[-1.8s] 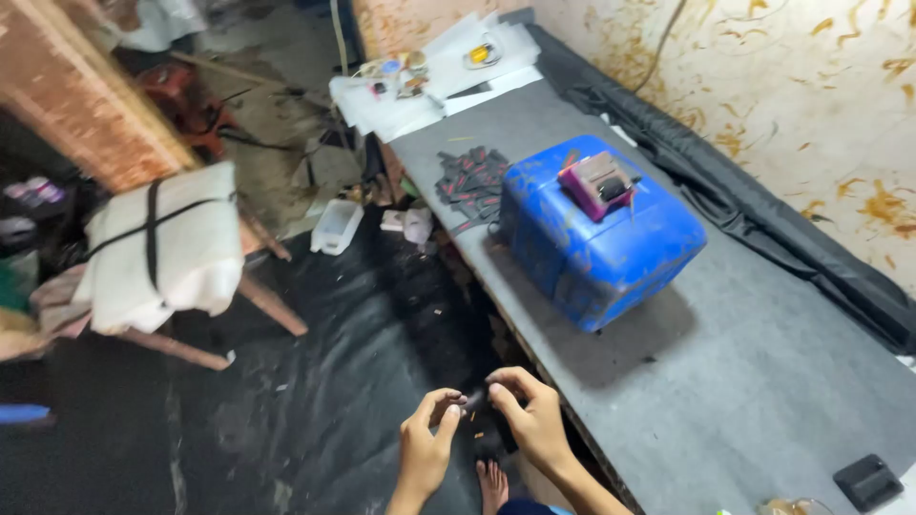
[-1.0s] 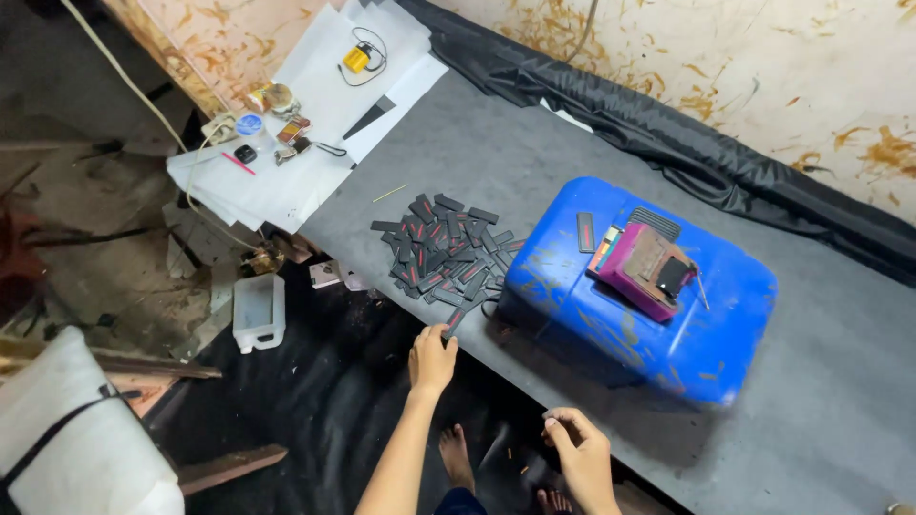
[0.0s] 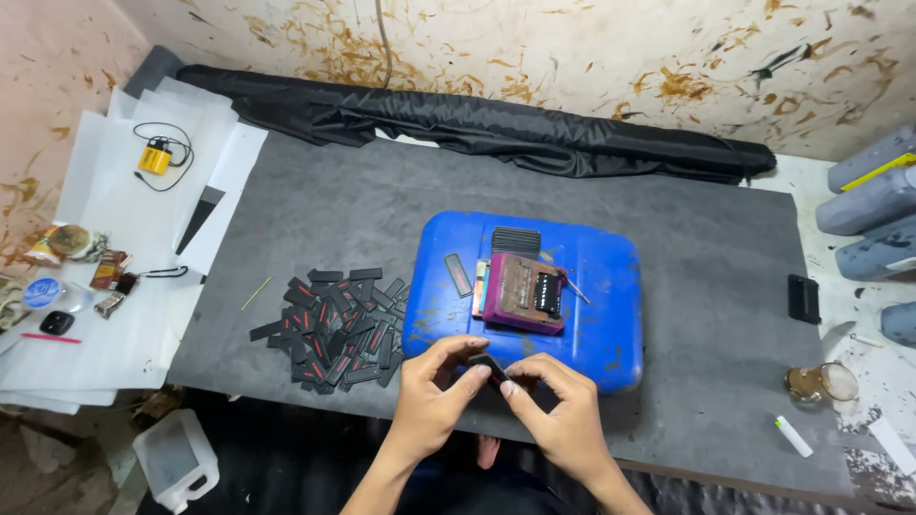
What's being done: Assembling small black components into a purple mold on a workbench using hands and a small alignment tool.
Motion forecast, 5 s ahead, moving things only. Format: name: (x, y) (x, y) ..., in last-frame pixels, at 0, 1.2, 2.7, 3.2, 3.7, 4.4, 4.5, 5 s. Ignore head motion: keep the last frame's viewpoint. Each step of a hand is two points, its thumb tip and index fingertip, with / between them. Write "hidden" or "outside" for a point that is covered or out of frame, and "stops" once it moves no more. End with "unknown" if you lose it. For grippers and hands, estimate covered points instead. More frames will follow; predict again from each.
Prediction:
small black rectangular strip: (487, 368) (566, 291) (570, 295) (571, 297) (566, 291) (554, 291) stops
left hand: (485, 369)/(484, 345) (449, 326)/(454, 319) (439, 331)/(443, 323) (438, 332)/(442, 326) (434, 333)/(438, 327) (432, 337)/(438, 330) (435, 338)/(441, 330) (446, 338)/(452, 331)
right hand: (506, 383)/(508, 381) (570, 296)/(571, 298) (572, 299)/(575, 295) (576, 298)/(578, 295) (568, 293)/(574, 293) stops

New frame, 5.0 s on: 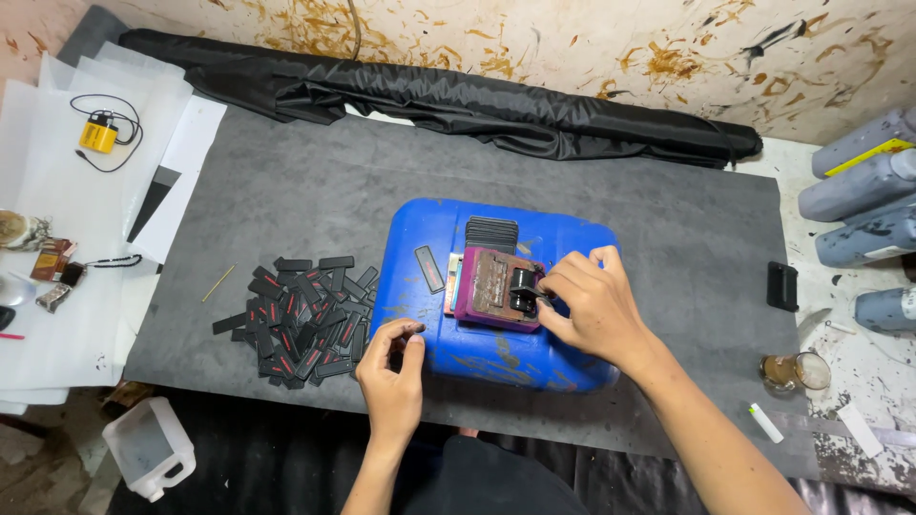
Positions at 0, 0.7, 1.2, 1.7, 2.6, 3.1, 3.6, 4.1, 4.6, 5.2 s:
small black rectangular strip: (535, 292) (551, 301) (559, 300) (548, 357) (563, 324) (538, 291) (551, 293) (552, 294) stops
left hand: (414, 337)/(421, 330) (418, 341)/(424, 332) (417, 343)/(423, 335) (540, 361)/(535, 345) (509, 345)/(506, 308) (440, 344)/(433, 322) stops
right hand: (540, 293)/(546, 293) (563, 298)/(571, 300) (570, 298)/(576, 297) (552, 360)/(566, 356) (561, 323)/(573, 325) (542, 291)/(547, 290) (553, 292)/(560, 295) (557, 293)/(561, 290) (561, 295)/(569, 292) (563, 295)/(570, 292)

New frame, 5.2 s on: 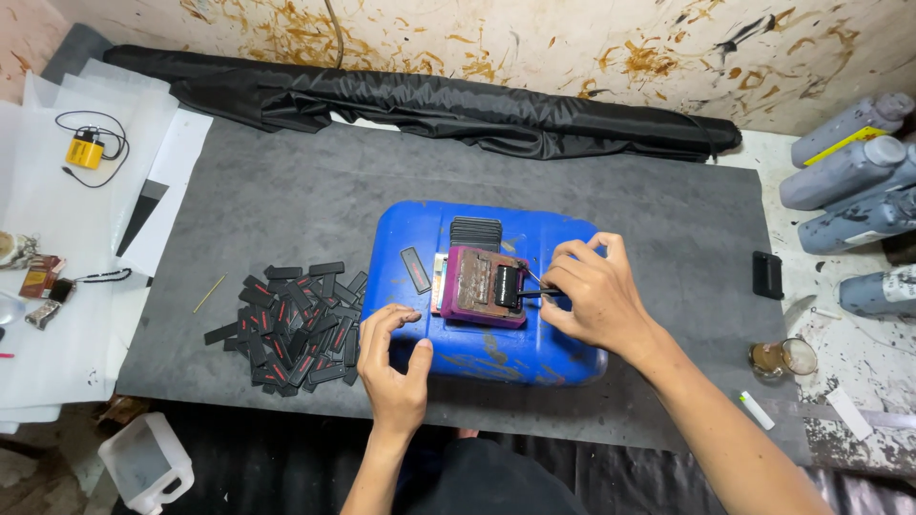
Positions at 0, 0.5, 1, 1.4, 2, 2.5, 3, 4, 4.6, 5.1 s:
small black rectangular strip: (541, 293) (553, 344) (549, 341) (544, 297) (514, 277) (526, 281) (537, 290) (572, 341) (535, 371) (537, 370)
left hand: (422, 341)/(416, 319) (530, 360)/(526, 330) (547, 357)/(536, 348) (474, 336)/(467, 304) (397, 356)/(389, 331) (401, 353)/(392, 328) (404, 353)/(395, 328) (565, 394)/(539, 338) (517, 374)/(511, 363) (516, 376)/(511, 368)
right hand: (546, 290)/(552, 287) (554, 346)/(564, 342) (547, 350)/(554, 341) (547, 301)/(555, 298) (505, 279)/(512, 276) (521, 282)/(528, 281) (538, 290)/(546, 288) (579, 341)/(575, 348) (536, 372)/(540, 372) (530, 374)/(536, 369)

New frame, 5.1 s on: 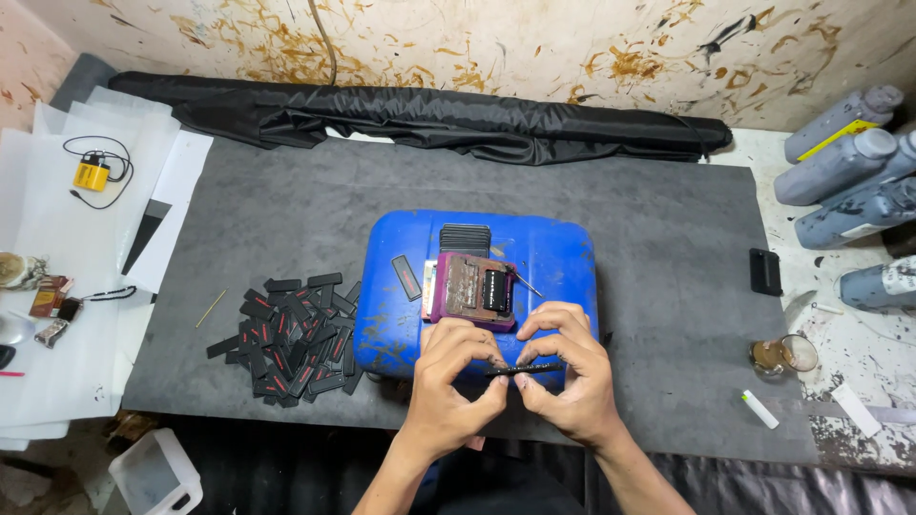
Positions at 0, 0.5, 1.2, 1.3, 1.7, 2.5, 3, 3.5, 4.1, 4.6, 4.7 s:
small black rectangular strip: (524, 369) (516, 371) (515, 378) (513, 377) (472, 354) (460, 330) (460, 320) (474, 328) stops
thin ink-stained stick tool: (527, 283) (527, 283) (527, 283) (527, 283) (527, 283) (535, 296) (530, 311) (513, 327) (501, 330) (497, 338) (487, 351)
left hand: (504, 375)/(499, 367) (511, 391)/(512, 358) (489, 382)/(484, 371) (494, 379)/(491, 368) (457, 360)/(453, 355) (445, 335)/(443, 336) (449, 330)/(445, 328) (471, 331)/(464, 330) (463, 333)/(459, 331) (460, 338)/(454, 336) (458, 340)/(454, 338)
right hand: (517, 373)/(523, 368) (513, 377)/(517, 369) (509, 381)/(512, 374) (507, 380)/(511, 375) (564, 309)/(569, 286) (533, 298)/(529, 297) (530, 320)/(528, 314) (506, 335)/(508, 326) (502, 342)/(504, 336) (497, 343)/(497, 340) (491, 352)/(490, 350)

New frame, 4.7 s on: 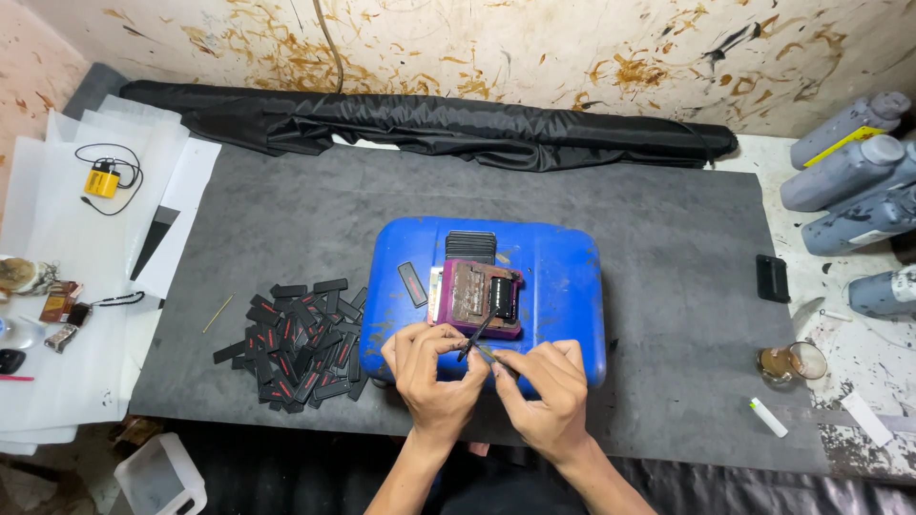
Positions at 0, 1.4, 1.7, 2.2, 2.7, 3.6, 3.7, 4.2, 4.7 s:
thin ink-stained stick tool: (495, 359) (502, 359) (500, 363) (507, 356) (508, 349) (501, 354) (505, 349) (524, 340) (525, 336)
right hand: (498, 360)/(498, 358) (505, 361)/(504, 357) (503, 364)/(499, 359) (511, 360)/(511, 356) (512, 354)/(508, 352) (509, 359)/(504, 355) (511, 356)/(506, 352) (527, 343)/(520, 342) (528, 339)/(521, 340)

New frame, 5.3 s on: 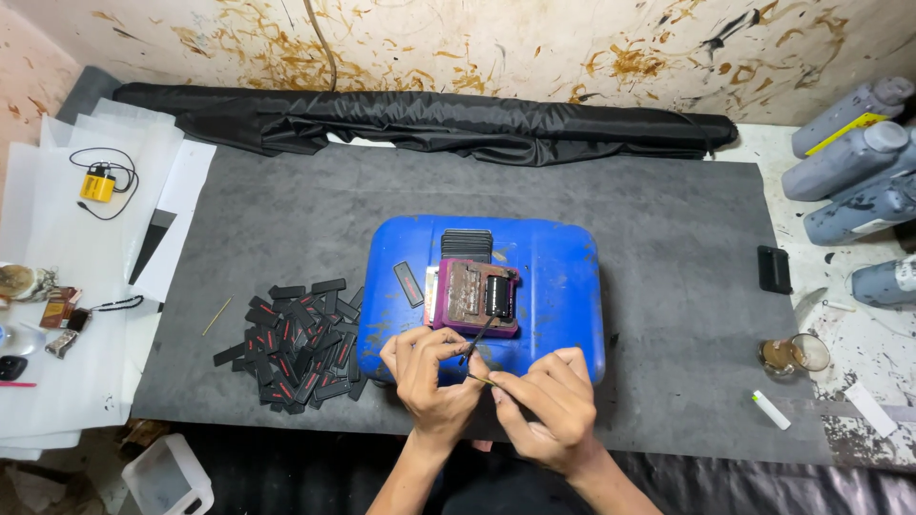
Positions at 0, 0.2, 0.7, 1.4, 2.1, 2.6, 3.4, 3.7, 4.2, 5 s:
small black rectangular strip: (475, 340) (496, 357) (485, 427) (479, 406) (475, 393) (486, 329) (483, 335) (482, 333) (478, 337) (486, 353)
thin ink-stained stick tool: (488, 382) (566, 344) (508, 389) (504, 400) (518, 406) (526, 343) (514, 343) (510, 347) (508, 349) (511, 335)
left hand: (468, 345)/(463, 351) (476, 360)/(475, 360) (477, 421)/(480, 413) (469, 401)/(472, 395) (464, 386)/(465, 382) (472, 342)/(463, 346) (474, 344)/(465, 350) (468, 347)/(461, 353) (466, 351)/(457, 355) (473, 360)/(470, 357)
right hand: (497, 382)/(494, 378) (567, 351)/(562, 339) (523, 388)/(516, 382) (518, 396)/(510, 394) (532, 396)/(521, 397) (527, 352)/(531, 338) (514, 351)/(515, 341) (511, 353)/(511, 345) (512, 355)/(507, 347) (521, 367)/(509, 333)

